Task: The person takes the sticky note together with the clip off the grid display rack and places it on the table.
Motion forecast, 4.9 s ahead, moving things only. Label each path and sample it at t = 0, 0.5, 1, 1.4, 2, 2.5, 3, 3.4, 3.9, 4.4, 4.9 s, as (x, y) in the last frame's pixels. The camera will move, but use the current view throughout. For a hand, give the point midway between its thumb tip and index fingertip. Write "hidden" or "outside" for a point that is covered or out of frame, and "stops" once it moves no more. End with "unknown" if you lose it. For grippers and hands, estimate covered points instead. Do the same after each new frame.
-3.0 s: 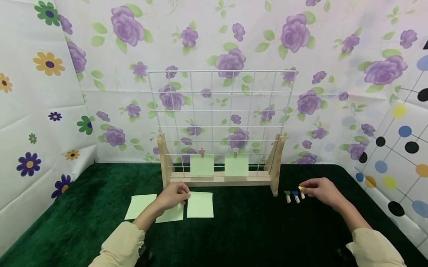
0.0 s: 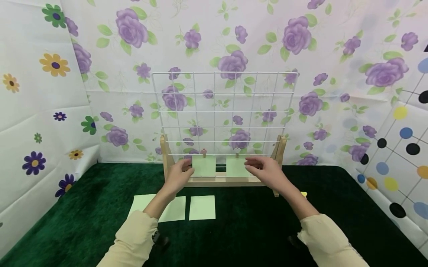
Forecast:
light green sticky note: (204, 166) (204, 166) (204, 166) (204, 166) (204, 167) (204, 166) (204, 166) (204, 167) (205, 168) (204, 173) (207, 179)
pink-topped wooden clip: (204, 153) (204, 153) (204, 153) (204, 153) (203, 153) (203, 153) (202, 154) (203, 155) (203, 153) (210, 154) (219, 162)
right hand: (242, 162) (220, 156) (208, 151) (204, 149) (200, 149) (198, 152) (199, 153) (199, 153) (199, 150) (206, 150) (213, 157)

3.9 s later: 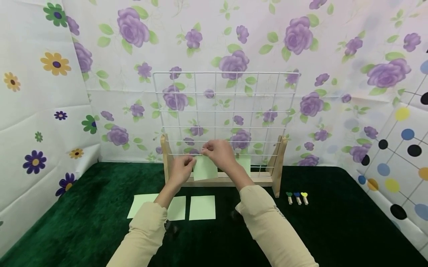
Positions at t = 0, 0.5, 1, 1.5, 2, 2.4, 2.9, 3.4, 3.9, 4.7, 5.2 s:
light green sticky note: (205, 168) (205, 173) (207, 179) (208, 186) (214, 194) (219, 197) (225, 200) (229, 204) (233, 205) stops
pink-topped wooden clip: (204, 153) (210, 154) (220, 162) (232, 169) (249, 176) (261, 184) (282, 189) (304, 190) (313, 195) stops
left hand: (194, 161) (194, 163) (195, 168) (194, 175) (200, 181) (206, 184) (210, 187) (218, 190) (219, 192) (219, 192) (216, 189)
right hand: (200, 150) (206, 150) (214, 157) (227, 165) (242, 171) (254, 177) (275, 182) (296, 184) (304, 188) (305, 191) (306, 184)

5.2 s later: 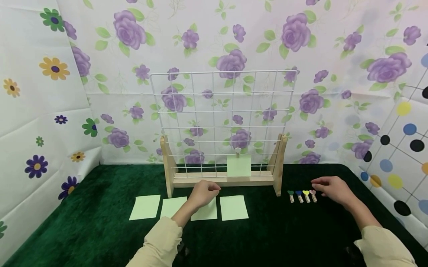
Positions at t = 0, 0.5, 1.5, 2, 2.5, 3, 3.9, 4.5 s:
left hand: (217, 189) (214, 180) (221, 167) (222, 162) (225, 159) stops
right hand: (307, 183) (294, 175) (256, 160) (240, 152) (234, 148) (232, 150) stops

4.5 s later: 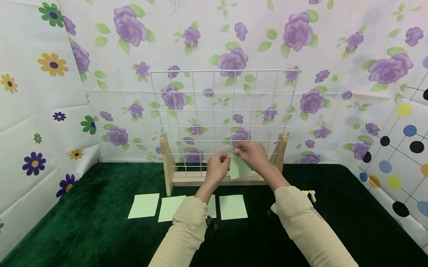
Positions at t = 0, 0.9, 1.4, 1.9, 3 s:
light green sticky note: (239, 168) (233, 173) (236, 183) (241, 192) (261, 203)
white-topped wooden clip: (236, 153) (242, 157) (250, 162) (262, 173) (304, 185)
left hand: (227, 157) (218, 163) (223, 171) (226, 182) (245, 191)
right hand: (232, 151) (238, 154) (245, 158) (255, 169) (295, 179)

